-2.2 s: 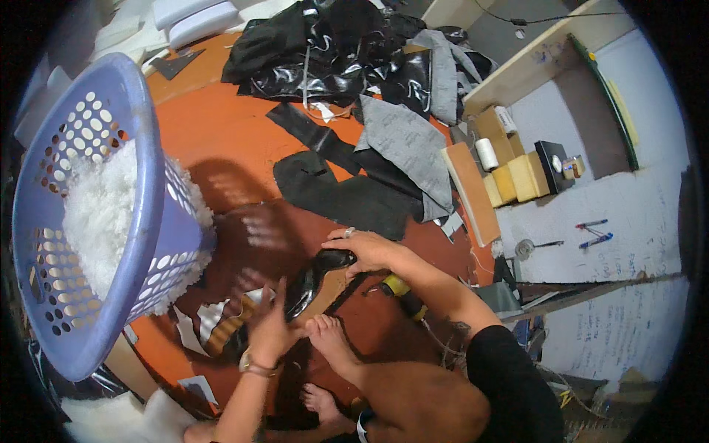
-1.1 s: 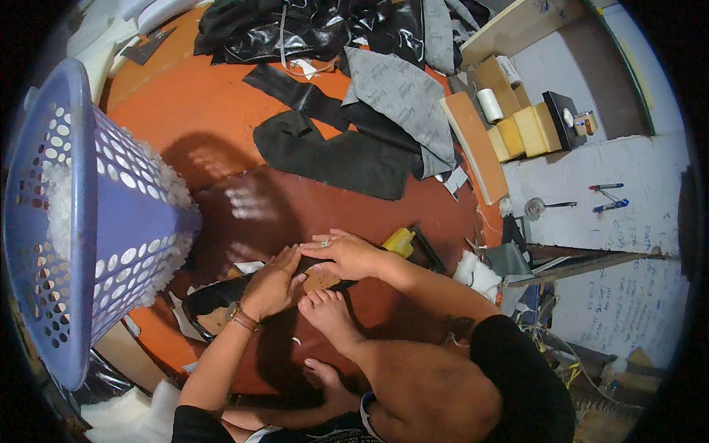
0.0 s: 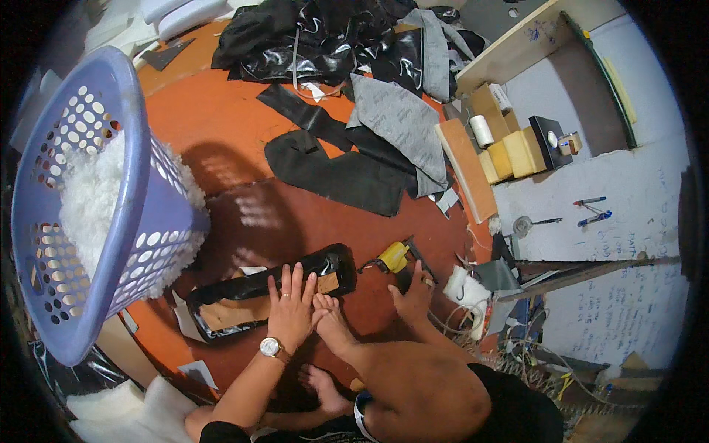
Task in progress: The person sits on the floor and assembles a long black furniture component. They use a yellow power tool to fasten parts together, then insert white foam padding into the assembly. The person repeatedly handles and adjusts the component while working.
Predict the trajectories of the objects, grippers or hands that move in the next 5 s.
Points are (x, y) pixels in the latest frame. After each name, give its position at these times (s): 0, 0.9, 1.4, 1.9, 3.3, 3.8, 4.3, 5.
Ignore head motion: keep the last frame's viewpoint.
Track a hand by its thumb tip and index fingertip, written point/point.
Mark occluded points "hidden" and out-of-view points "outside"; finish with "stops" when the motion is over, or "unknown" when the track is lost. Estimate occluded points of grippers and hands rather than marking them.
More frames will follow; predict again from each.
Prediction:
long black vinyl-covered wooden panel: (269, 293) (270, 295) (273, 292) (294, 311) (281, 298) (287, 297) (281, 300) (283, 302)
yellow and black pneumatic staple gun: (401, 264) (332, 291) (385, 278) (399, 277) stops
left hand: (328, 311)/(312, 274) (327, 306)/(311, 280) (284, 307)/(263, 265) (314, 277)/(276, 243) (309, 267)/(305, 240) (315, 259)/(303, 224) (318, 274)/(313, 242) (327, 281)/(317, 242)
right hand: (394, 287)/(415, 261) (342, 317)/(339, 301) (380, 294)/(392, 275) (315, 268)/(318, 264) (312, 248)/(315, 253) (317, 246)/(318, 251) (321, 249)/(323, 251) (385, 291)/(403, 276)

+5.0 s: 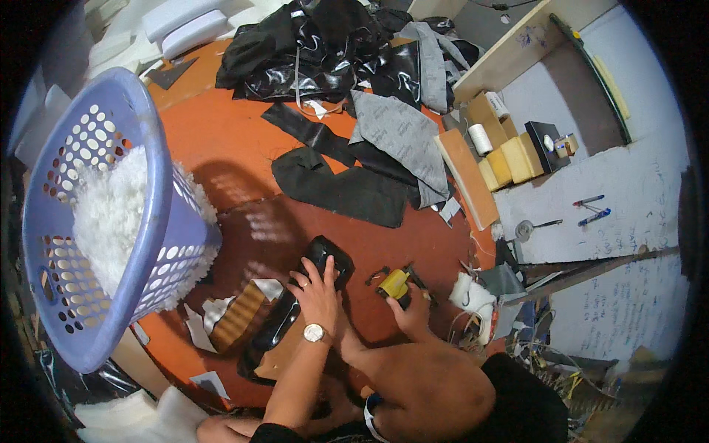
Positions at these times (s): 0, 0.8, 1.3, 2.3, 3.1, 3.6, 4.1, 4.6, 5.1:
long black vinyl-covered wooden panel: (294, 312) (294, 317) (291, 311) (316, 279) (316, 280) (314, 282) (316, 281) (328, 262) (343, 233)
yellow and black pneumatic staple gun: (400, 286) (355, 271) (353, 264) (410, 268) stops
left hand: (336, 292)/(326, 255) (333, 294)/(325, 267) (333, 287)/(324, 263) (334, 278)/(315, 235) (338, 270)/(332, 230) (336, 274)/(340, 247) (337, 277)/(342, 246) (310, 322)/(282, 291) (326, 298)/(289, 266)
right hand: (392, 300)/(409, 285) (354, 288)/(358, 279) (356, 283)/(362, 277) (332, 247)/(333, 255) (341, 247)/(339, 256) (379, 266)/(392, 250) (404, 278)/(422, 245) (391, 275)/(401, 249) (386, 437)/(341, 442)

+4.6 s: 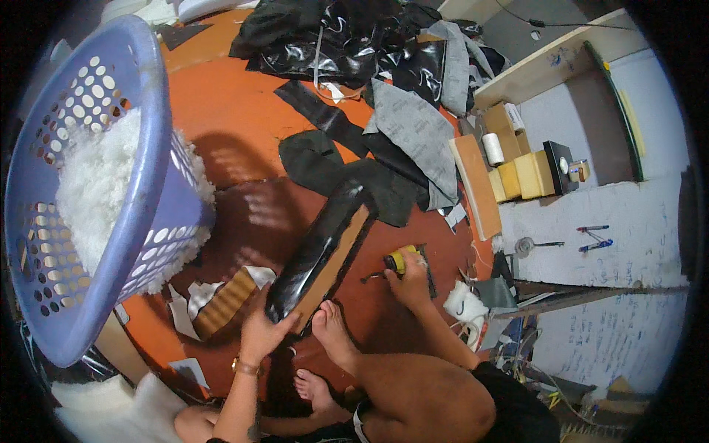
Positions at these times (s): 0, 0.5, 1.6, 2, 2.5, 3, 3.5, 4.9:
long black vinyl-covered wooden panel: (323, 255) (342, 226) (343, 247) (332, 256) (331, 256) (320, 267) stops
left hand: (300, 318)/(272, 282) (320, 293)/(283, 256) (293, 292)/(287, 264) (288, 323)/(268, 287) (288, 314)/(280, 296) (92, 358)/(53, 336) (264, 363)/(241, 349) (141, 318)/(126, 302)
right hand: (388, 275)/(401, 249) outside (317, 287)/(291, 258) (314, 293)/(291, 274) (303, 304)/(284, 296) (313, 312)/(307, 302) (98, 205)/(116, 153) (162, 293)/(127, 272)

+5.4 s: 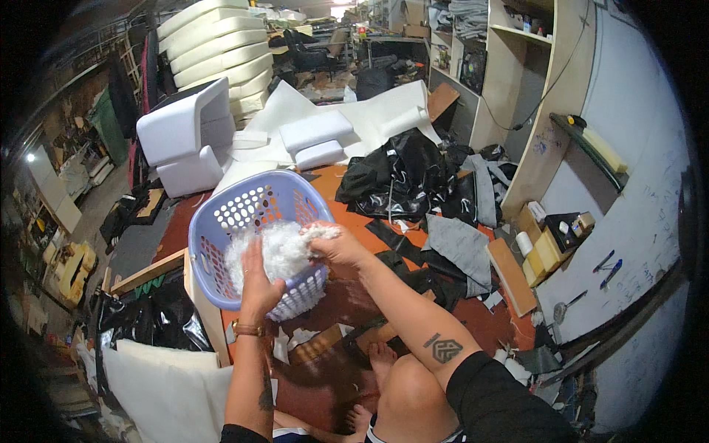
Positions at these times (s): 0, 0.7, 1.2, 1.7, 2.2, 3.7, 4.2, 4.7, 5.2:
long black vinyl-covered wooden panel: (388, 326) (388, 326) (404, 315) stops
handful of white fiber stuffing: (290, 246) (367, 256) (370, 349) (365, 343) (366, 346) (358, 343) hidden hidden hidden
left hand: (272, 271)/(255, 234) (276, 271)/(266, 254) (358, 343)/(353, 340) stops
right hand: (307, 245)/(299, 232) (374, 259)/(364, 245) (374, 347)/(367, 342) (371, 353)/(365, 342) (376, 363)/(375, 347) (362, 361)/(359, 353) (364, 366)/(360, 346) (369, 366)/(369, 349) (365, 368)/(366, 347)

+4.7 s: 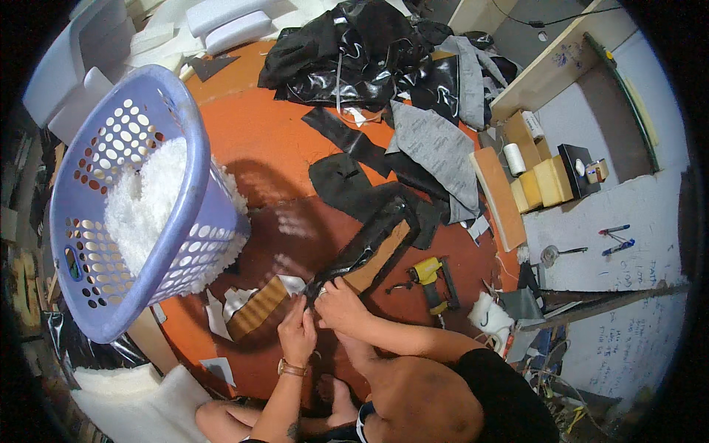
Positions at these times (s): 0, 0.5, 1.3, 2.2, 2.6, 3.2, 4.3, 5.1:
yellow and black pneumatic staple gun: (433, 282) (433, 282) (433, 282) (433, 282) (433, 282) (433, 282) (435, 272) (350, 309)
left hand: (307, 311)/(304, 298) (305, 308)/(301, 296) (294, 277)/(311, 280) (323, 290)/(314, 269) (328, 312)/(306, 276) (320, 318)/(326, 293) (331, 325)/(329, 299) (334, 321)/(329, 303)
right hand: (328, 327)/(325, 305) (324, 338)/(321, 310) (321, 342)/(315, 318) (339, 324)/(331, 301) (339, 299)/(313, 273) (347, 304)/(331, 290) (432, 286)/(444, 272) (354, 330)/(356, 320)

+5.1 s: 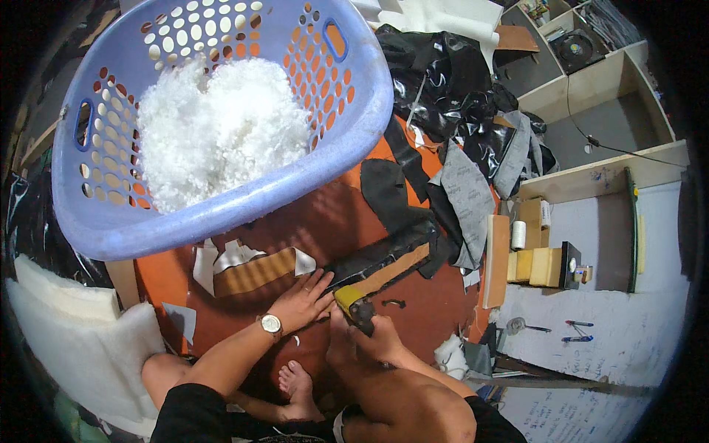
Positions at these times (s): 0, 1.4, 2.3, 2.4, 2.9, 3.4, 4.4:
long black vinyl-covered wooden panel: (371, 264) (380, 262) (377, 270) (377, 270) (384, 257) (379, 257) (371, 255)
yellow and black pneumatic staple gun: (354, 307) (400, 303) (399, 306) (407, 308) (433, 302) stops
left hand: (327, 312)/(330, 293) (353, 280)/(359, 257) (331, 296)/(335, 263) (322, 301)/(323, 269) (325, 298)/(324, 270) (317, 297)/(319, 279) (318, 285)/(303, 255)
right hand: (351, 328)/(353, 319) (384, 325)/(387, 317) (381, 325)/(390, 310) (388, 325)/(398, 310) (343, 302)/(344, 281) (333, 304)/(327, 292) (343, 290)/(337, 250)

